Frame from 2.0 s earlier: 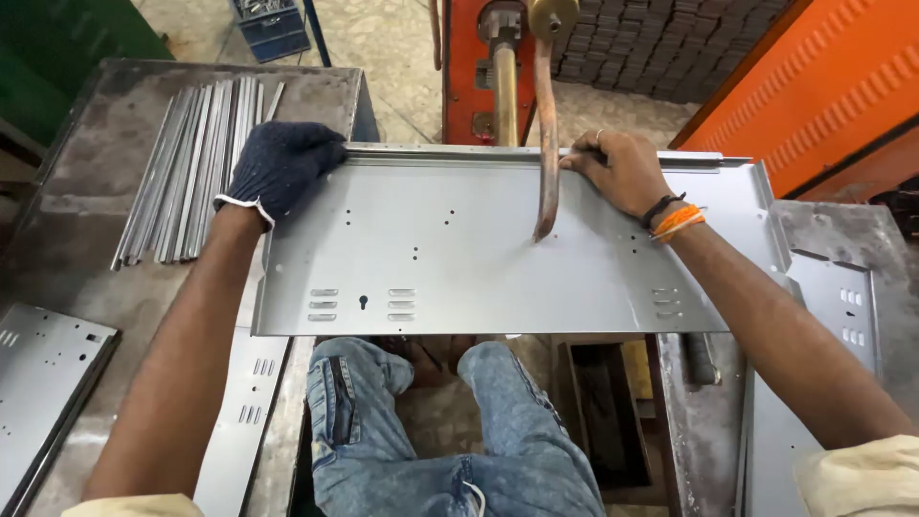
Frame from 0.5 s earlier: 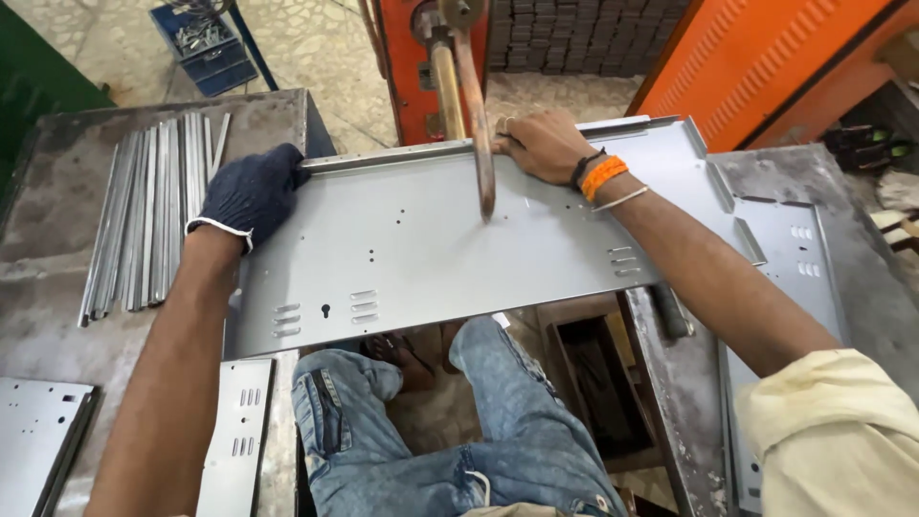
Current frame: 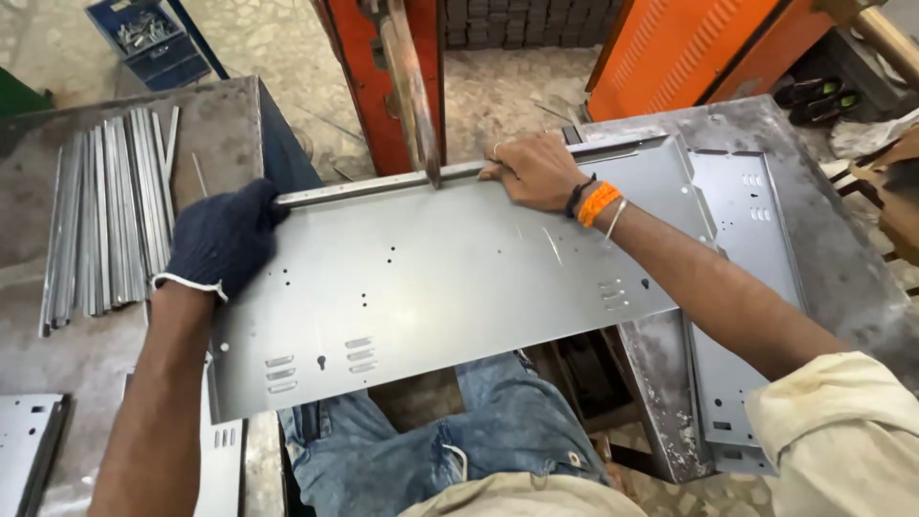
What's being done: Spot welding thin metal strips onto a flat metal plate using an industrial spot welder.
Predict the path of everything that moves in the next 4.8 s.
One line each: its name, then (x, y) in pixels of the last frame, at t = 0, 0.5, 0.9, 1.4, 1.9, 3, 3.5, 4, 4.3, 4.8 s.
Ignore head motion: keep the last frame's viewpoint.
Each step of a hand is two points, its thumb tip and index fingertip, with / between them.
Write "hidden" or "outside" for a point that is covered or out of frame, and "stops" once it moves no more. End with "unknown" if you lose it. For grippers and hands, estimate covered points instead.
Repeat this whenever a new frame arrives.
grey perforated metal plate: (462, 273) (513, 254) (560, 250) (556, 256) (611, 229) (381, 295) (383, 310) (289, 328) (279, 329) (297, 351)
long metal spacer bar: (467, 169) (499, 156) (538, 154) (531, 169) (579, 141) (381, 187) (381, 205) (273, 218) (265, 225) (284, 244)
thin metal strip: (467, 178) (506, 163) (538, 162) (532, 177) (579, 149) (381, 194) (381, 212) (280, 225) (272, 233) (284, 251)
left hand: (276, 213)/(269, 203) (319, 197)/(315, 189) (363, 201)/(357, 198) (365, 202)/(359, 201) (386, 135)/(407, 151) (387, 201)/(375, 183) (431, 201)/(405, 202) (337, 214)/(304, 222) (331, 223)/(292, 237) (352, 241)/(311, 251)
right hand: (483, 173)/(509, 172) (511, 161)/(543, 154) (550, 164)/(591, 162) (545, 178)/(591, 177) (594, 149)/(641, 145) (488, 173)/(518, 179) (481, 187)/(506, 186) (484, 175)/(477, 167) (496, 182)/(476, 177) (524, 185)/(491, 154)

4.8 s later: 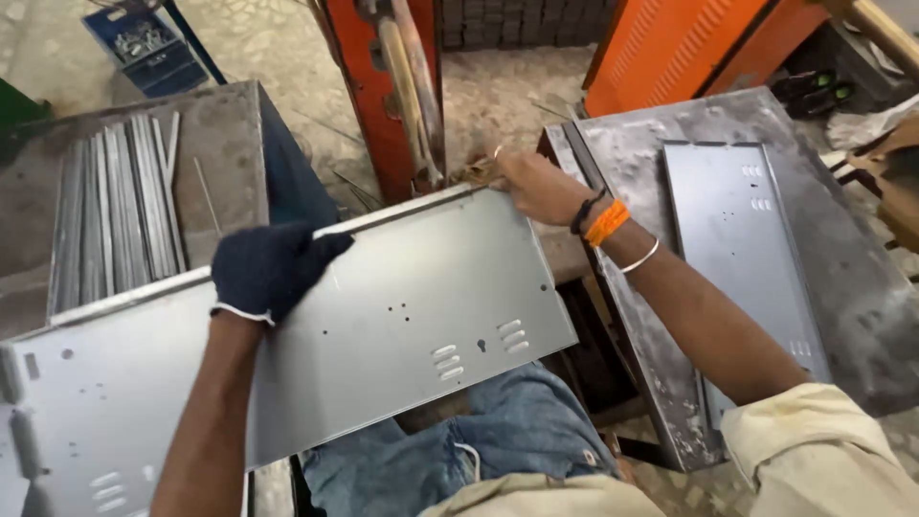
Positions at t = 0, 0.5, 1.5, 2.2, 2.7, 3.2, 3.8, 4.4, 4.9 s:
grey perforated metal plate: (294, 352) (352, 401) (244, 450) (178, 419) stops
grey perforated metal plate: (740, 273) (740, 273) (740, 273) (740, 273) (740, 273) (699, 252) (586, 217) (511, 218) (433, 220)
long metal spacer bar: (280, 247) (356, 312) (504, 279) (455, 315) (700, 324) (708, 286) (690, 192) (651, 160) (562, 139)
thin metal strip: (280, 254) hidden hidden hidden hidden hidden hidden (118, 421) (118, 421)
left hand: (347, 243)/(307, 254) (390, 331)/(368, 310) (164, 398)/(168, 396) (452, 321)/(464, 326) (645, 337)/(648, 340) (688, 300)/(691, 299) (534, 252)/(538, 216) (456, 272)/(456, 230) (369, 292)/(367, 256)
right hand: (517, 182)/(483, 153) (475, 311)/(466, 271) (562, 299)/(565, 294) (485, 354)/(506, 335) (677, 331)/(706, 333) (679, 289)/(682, 299) (657, 244)/(662, 229) (591, 225)/(595, 199) (516, 225)/(518, 194)

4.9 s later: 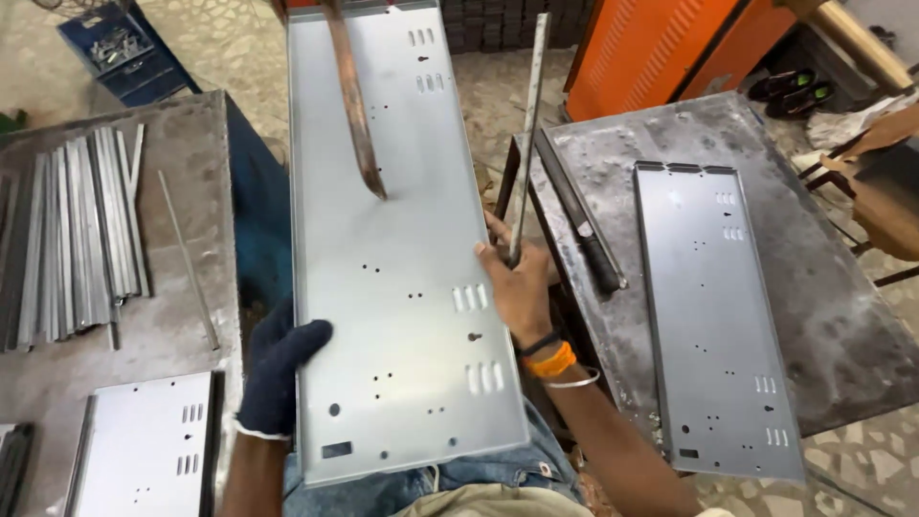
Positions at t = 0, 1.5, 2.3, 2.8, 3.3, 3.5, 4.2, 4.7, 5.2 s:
grey perforated metal plate: (395, 244) (408, 219) (422, 212) (413, 210) (409, 226) (405, 232) (397, 223) (400, 211) (404, 209)
long metal spacer bar: (527, 158) (387, 124) (422, 122) (407, 121) (382, 130) (380, 134) (376, 128) (374, 125) (362, 127)
thin metal strip: (188, 260) hidden (194, 264) (158, 298) (264, 234) (316, 202) (386, 139) (380, 136) (373, 136)
left hand: (324, 324)/(327, 284) (195, 160)/(196, 159) (235, 330)/(236, 330) (161, 354)/(159, 337) unknown
right hand: (482, 247)/(485, 215) (411, 121)/(422, 115) (430, 129)/(446, 125) (421, 125)/(433, 121) (406, 127)/(423, 120) (402, 131)/(414, 126) (411, 129)/(407, 115) (408, 121)/(398, 109) (411, 124)/(419, 121)

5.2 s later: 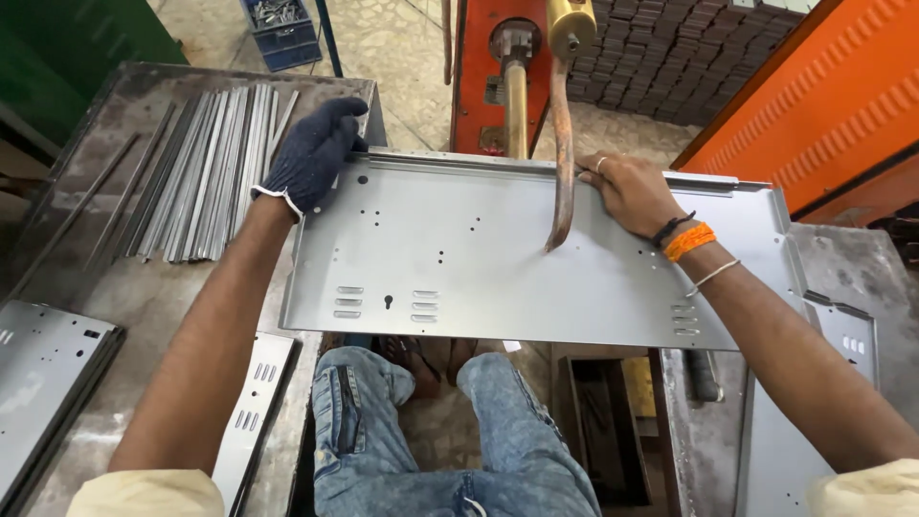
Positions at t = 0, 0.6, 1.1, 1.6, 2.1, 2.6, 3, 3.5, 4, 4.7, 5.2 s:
grey perforated metal plate: (543, 251) (545, 254) (541, 258) (542, 300) (549, 345) (628, 351) (633, 344) (721, 361) (709, 360) (462, 324) (445, 336)
long metal spacer bar: (549, 167) (557, 169) (561, 170) (563, 196) (572, 241) (641, 249) (652, 245) (725, 256) (721, 257) (485, 228) (474, 230)
thin metal strip: (546, 175) (557, 177) (560, 178) (565, 205) (568, 247) (642, 259) (655, 255) (739, 270) (729, 271) (479, 235) (474, 240)
left hand: (353, 125)/(365, 110) (389, 160)/(389, 141) (383, 156)/(377, 155) (373, 192)/(379, 181) (378, 238)/(379, 227) (452, 233)/(448, 225) (461, 240)/(459, 233) (520, 186)/(534, 171) (531, 210)/(539, 196) (377, 231)/(371, 193) (520, 244)/(504, 238)
right hand: (589, 176)/(595, 175) (594, 176)/(592, 175) (589, 179)/(597, 171) (592, 204)/(613, 213) (601, 248)/(625, 254) (659, 254)/(681, 257) (663, 265)/(697, 273) (723, 263)/(760, 255) (706, 263)/(761, 276) (602, 248)/(614, 243) (596, 248)/(606, 243)

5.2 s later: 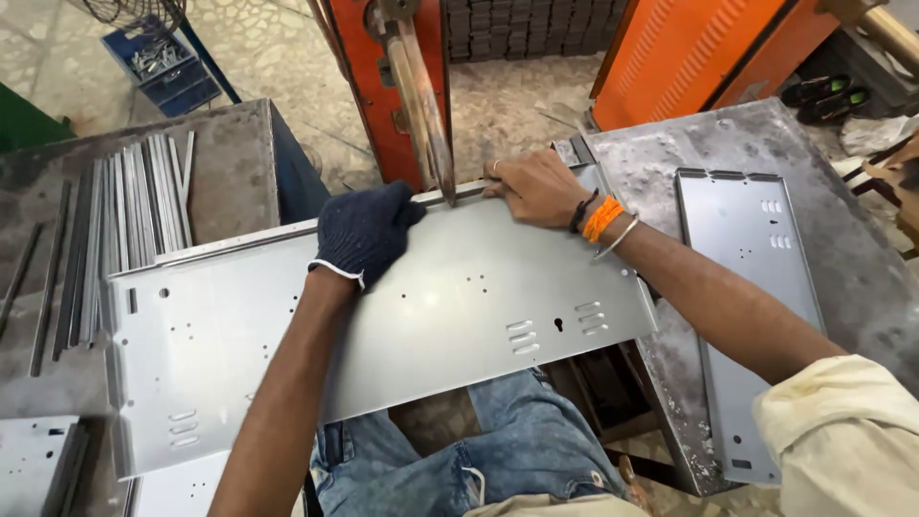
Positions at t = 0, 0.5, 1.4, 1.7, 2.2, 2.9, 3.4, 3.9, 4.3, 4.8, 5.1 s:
grey perforated metal plate: (381, 319) (335, 346) (275, 359) (292, 396) (365, 445) (346, 444) (246, 496) (184, 442) stops
grey perforated metal plate: (750, 316) (750, 316) (750, 316) (750, 316) (750, 316) (750, 316) (750, 316) (750, 316) (750, 316) (750, 316) outside
long metal spacer bar: (373, 213) (334, 224) (263, 268) (281, 290) (366, 345) (376, 339) (548, 293) (414, 351) (567, 356) (699, 365) (697, 353)
thin metal strip: (373, 221) (333, 239) (264, 272) (282, 300) hidden hidden hidden (77, 456) stops
left hand: (419, 210)/(404, 209) (399, 217)/(380, 216) (326, 254)/(301, 262) (345, 273)/(319, 281) (408, 341)/(389, 336) (393, 356)/(377, 331) (237, 379)/(240, 372) (188, 435)/(185, 421) (537, 337)/(544, 329) (622, 366)/(624, 360) (625, 370)/(625, 363)
right hand: (493, 190)/(501, 183) (477, 195)/(473, 183) (483, 198)/(462, 185) (496, 212)/(489, 205) (477, 336)/(465, 298) (429, 335)/(434, 311) (611, 325)/(620, 324) (470, 366)/(482, 360) (556, 371)/(569, 358) (689, 365)/(710, 359) (681, 345)/(696, 344)

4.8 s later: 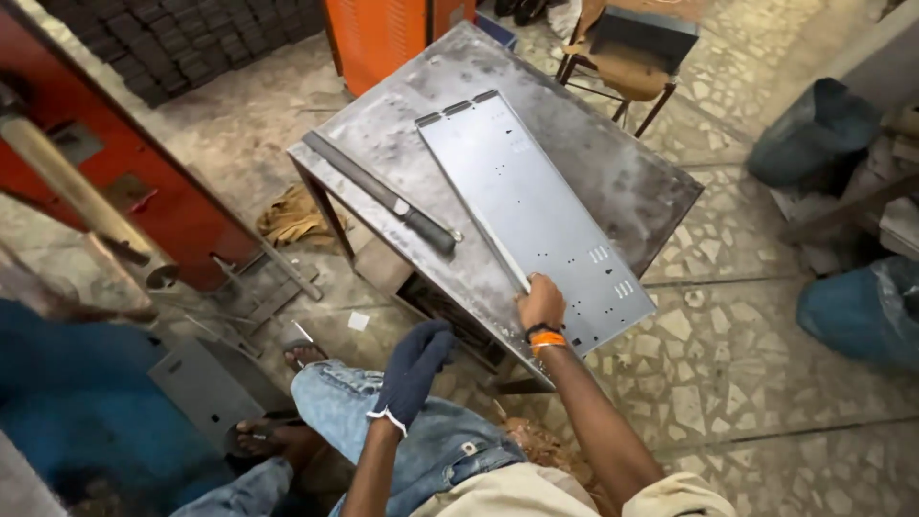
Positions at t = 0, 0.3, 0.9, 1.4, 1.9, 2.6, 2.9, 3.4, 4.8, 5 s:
grey perforated metal plate: (534, 218) (525, 206) (488, 258) (237, 303) (104, 393) (95, 372) (124, 358) (149, 333) (169, 286) (151, 298)
long metal spacer bar: (524, 284) (520, 275) (549, 216) (374, 151) (322, 184) (95, 292) (84, 237) (115, 218) (178, 183) (163, 191)
left hand: (443, 337)/(449, 327) (448, 339)/(451, 329) (456, 317)/(446, 281) (246, 410)/(224, 368) (87, 507)/(73, 470) outside outside outside (1, 502)/outside (55, 495)/(17, 501)
right hand: (517, 290)/(530, 275) (506, 275)/(517, 267) (548, 256)/(543, 255) (373, 255)/(369, 232) (385, 215)/(380, 235) (115, 286)/(117, 251) (109, 233)/(123, 211) (140, 217)/(148, 205) (231, 194)/(232, 185) (206, 200)/(220, 192)

